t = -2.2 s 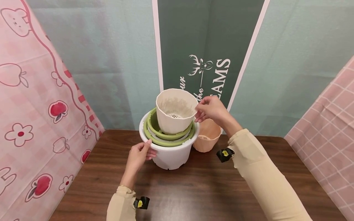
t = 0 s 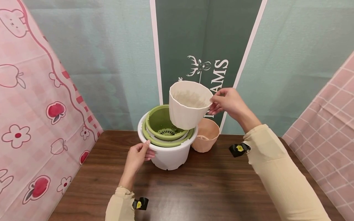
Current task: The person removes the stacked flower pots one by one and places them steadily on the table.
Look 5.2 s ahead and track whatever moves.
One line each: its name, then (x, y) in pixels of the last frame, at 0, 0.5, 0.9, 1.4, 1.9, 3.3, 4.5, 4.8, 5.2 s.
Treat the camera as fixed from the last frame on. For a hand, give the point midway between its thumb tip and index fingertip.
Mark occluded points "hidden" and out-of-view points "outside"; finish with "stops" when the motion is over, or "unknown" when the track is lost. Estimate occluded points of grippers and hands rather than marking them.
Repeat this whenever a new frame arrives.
cream ribbed flower pot: (190, 106) (198, 106) (204, 105) (208, 106) (213, 107) (229, 120) (243, 127) (242, 129) (241, 135)
right hand: (215, 100) (223, 100) (230, 100) (236, 102) (240, 104) (255, 117) (269, 127) (268, 130) (265, 136)

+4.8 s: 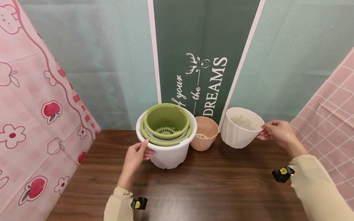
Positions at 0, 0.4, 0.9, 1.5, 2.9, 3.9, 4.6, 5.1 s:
cream ribbed flower pot: (241, 128) (239, 133) (238, 138) (235, 141) (234, 138) stops
right hand: (267, 128) (264, 134) (261, 140) (258, 143) (255, 141) (254, 139) stops

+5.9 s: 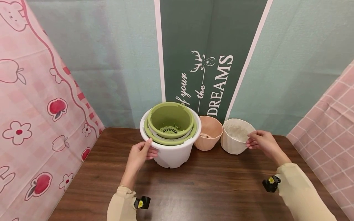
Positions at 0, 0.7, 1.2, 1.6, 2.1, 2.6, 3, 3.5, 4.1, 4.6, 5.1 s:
right hand: (254, 136) (245, 134) (241, 133) (238, 132) (235, 133) (229, 132) (227, 132) (224, 129) (219, 128) (215, 127) (210, 125)

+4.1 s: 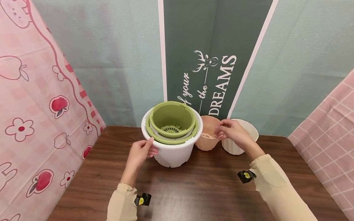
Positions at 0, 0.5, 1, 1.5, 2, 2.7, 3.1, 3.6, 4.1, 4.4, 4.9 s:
right hand: (221, 129) (217, 127) (212, 125) (209, 124) (205, 123) (203, 123) stops

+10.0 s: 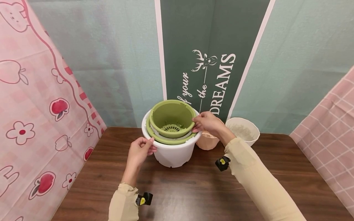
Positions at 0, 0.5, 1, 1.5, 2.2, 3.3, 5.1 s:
small green flower pot: (173, 119) (173, 118) (173, 118) (172, 117) (173, 114) (173, 111) (178, 106)
right hand: (197, 122) (196, 121) (197, 120) (197, 118) (198, 113) (200, 110) (208, 103)

